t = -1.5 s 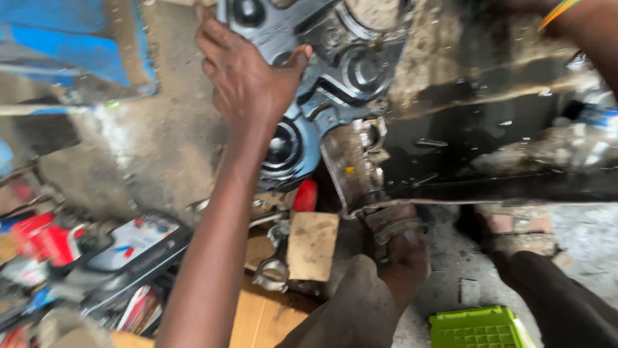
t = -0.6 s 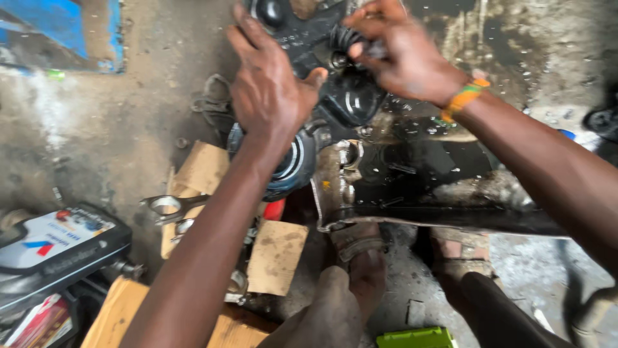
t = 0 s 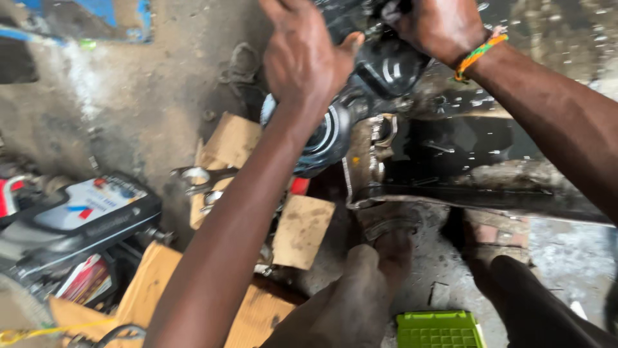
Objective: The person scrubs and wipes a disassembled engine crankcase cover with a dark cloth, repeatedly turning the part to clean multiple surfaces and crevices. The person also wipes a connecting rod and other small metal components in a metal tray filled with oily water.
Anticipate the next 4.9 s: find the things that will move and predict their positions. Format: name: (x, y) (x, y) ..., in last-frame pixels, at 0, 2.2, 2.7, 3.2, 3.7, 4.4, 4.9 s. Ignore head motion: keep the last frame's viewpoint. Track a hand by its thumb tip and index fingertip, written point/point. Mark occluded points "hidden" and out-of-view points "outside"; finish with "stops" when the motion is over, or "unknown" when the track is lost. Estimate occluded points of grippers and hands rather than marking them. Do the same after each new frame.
black engine cover: (340, 58) (381, 59) (385, 62) (393, 64) (397, 62) (401, 48) (387, 58)
small dark grey cloth: (394, 12) (439, 29) (438, 43) (450, 70) (447, 60) (492, 56) (517, 53)
left hand: (357, 37)/outside (402, 50)/(374, 15) (400, 58)/(364, 14) (402, 51)/(355, 4) (400, 58)/(357, 12) (408, 54)/outside (395, 60)/outside
right hand: (396, 22)/(395, 11) (422, 37)/(424, 24) (442, 84)/(425, 50) (456, 79)/(441, 55) (462, 66)/(441, 57) (515, 51)/(503, 40) (534, 72)/(519, 64)

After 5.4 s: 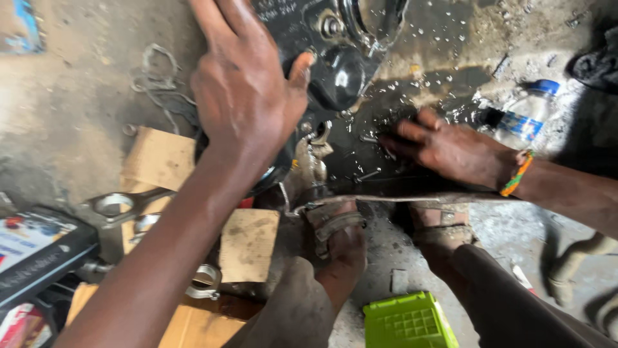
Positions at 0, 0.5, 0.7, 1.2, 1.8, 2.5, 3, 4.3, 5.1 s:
black engine cover: (311, 56) (318, 61) (315, 66) (324, 59) (328, 57) (325, 67) hidden (337, 53) (331, 76)
small dark grey cloth: (391, 143) (383, 107) (348, 56) (359, 38) (348, 34) (352, 64) (344, 59) (353, 55) (374, 83)
left hand: (311, 59)/outside (317, 67)/outside (321, 71)/outside (327, 71)/outside (336, 72)/outside (356, 90)/(267, 16) unknown
right hand: (407, 166)/(388, 117) (405, 136)/(392, 107) (357, 70)/(358, 46) (361, 36)/(368, 39) (363, 69)/(340, 60) (344, 77)/(375, 72) (361, 90)/(354, 51) (356, 69)/(352, 43) (389, 86)/(365, 64)

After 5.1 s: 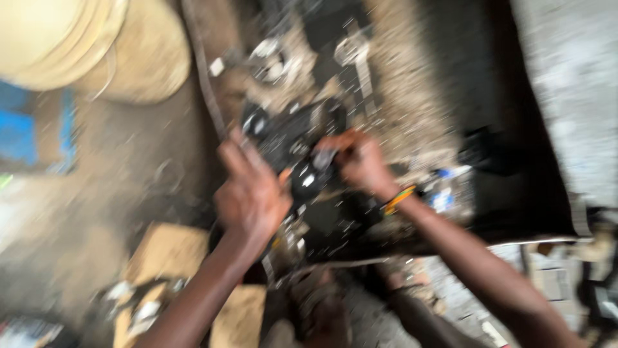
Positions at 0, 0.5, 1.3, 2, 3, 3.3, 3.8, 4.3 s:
black engine cover: (290, 155) (292, 153) (286, 144) (298, 142) (288, 147) (285, 144) (275, 148) (280, 153)
small dark grey cloth: (323, 157) (311, 148) (304, 172) (304, 161) (296, 166) (298, 170) (300, 154) (318, 149)
left hand: (286, 173)/(226, 125) (292, 168)/(237, 121) (282, 158)/(231, 113) (300, 166)/(240, 120) (289, 168)/(225, 109) (290, 166)/(225, 108) (284, 170)/(220, 119) (282, 168)/(211, 115)
right hand: (334, 158)/(315, 145) (313, 160)/(324, 154) (314, 185)/(311, 183) (303, 193)/(310, 157) (300, 181)/(295, 150) (315, 180)/(301, 154) (308, 178)/(294, 154) (331, 158)/(322, 136)

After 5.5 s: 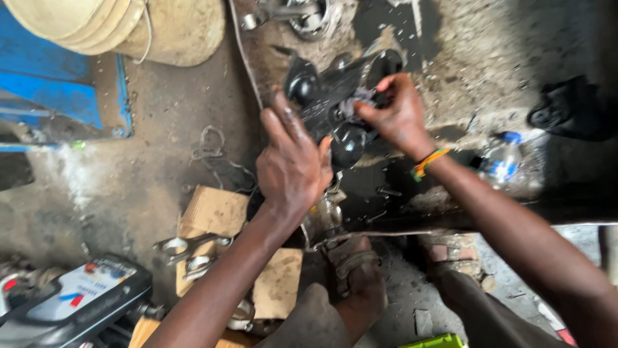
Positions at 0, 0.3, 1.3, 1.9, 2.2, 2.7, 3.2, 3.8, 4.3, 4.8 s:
black engine cover: (323, 118) (331, 121) (330, 110) (326, 123) (323, 129) (330, 128) (327, 129) (332, 127) (336, 128) (348, 133)
small dark grey cloth: (359, 102) (354, 112) (361, 101) (355, 113) (355, 119) (357, 122) (361, 127) (358, 121) (363, 117) (395, 92)
left hand: (327, 141)/(272, 93) (328, 144)/(282, 95) (327, 142)/(279, 96) (335, 147)/(270, 100) (332, 152)/(261, 108) (339, 152)/(269, 105) (335, 152)/(265, 105) (332, 152)/(274, 107) (331, 153)/(281, 98) (332, 154)/(287, 101)
right hand: (358, 105)/(383, 88) (342, 124)/(366, 91) (358, 117)/(377, 74) (360, 127)/(373, 113) (357, 127)/(361, 110) (354, 137)/(359, 120) (361, 135)/(373, 100) (360, 130)/(358, 110) (369, 124)/(376, 111) (396, 101)/(393, 85)

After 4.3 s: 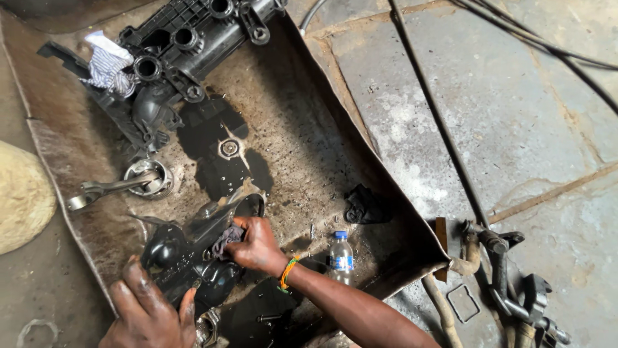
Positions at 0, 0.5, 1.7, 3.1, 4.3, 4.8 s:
black engine cover: (193, 266) (208, 264) (193, 270) (193, 268) (200, 264) (195, 264)
small dark grey cloth: (228, 241) (248, 212) (232, 218) (243, 220) stops
left hand: (196, 290)/(128, 262) (200, 289)/(138, 261) (199, 284)/(131, 268) (184, 285)/(155, 261) (191, 289)/(166, 263) (192, 288)/(162, 263)
right hand: (235, 245)/(238, 232) (250, 218)/(245, 207) (219, 233)/(231, 224) (233, 228)/(230, 224) (234, 228)/(228, 225) (227, 228)/(233, 229)

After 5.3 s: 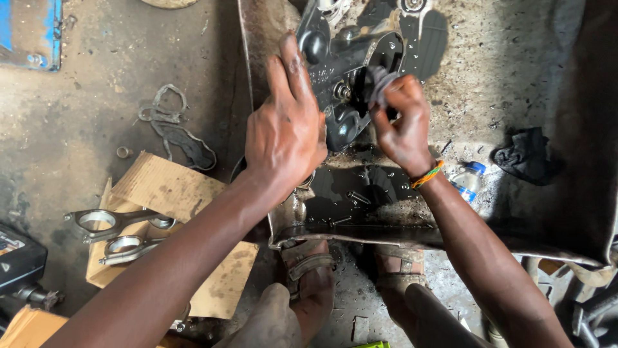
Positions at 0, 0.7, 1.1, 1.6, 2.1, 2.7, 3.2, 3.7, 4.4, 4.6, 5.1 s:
black engine cover: (333, 97) (343, 97) (340, 99) (347, 98) (341, 99) (340, 96) (346, 98) (347, 106) (333, 111) (341, 108) (348, 106)
small dark grey cloth: (380, 85) (367, 89) (366, 98) (374, 84) (366, 101) (364, 99) (367, 102) (377, 101) (371, 103) (377, 101) (370, 97)
left hand: (311, 111)/(280, 37) (310, 110)/(307, 53) (312, 114)/(304, 51) (313, 116)/(310, 47) (307, 118)/(295, 46) (310, 117)/(299, 38) (321, 112)/(299, 45) (336, 113)/(305, 44) (325, 110)/(288, 55) (325, 112)/(283, 47) (333, 117)/(302, 55)
right hand: (377, 108)/(375, 101) (365, 134)/(362, 102) (370, 131)/(365, 109) (367, 131)/(359, 103) (367, 136)/(369, 129) (368, 135)/(368, 128) (370, 131)/(378, 129) (376, 130)/(379, 132) (382, 135)/(376, 124) (365, 147)/(366, 132) (365, 127)/(372, 121)

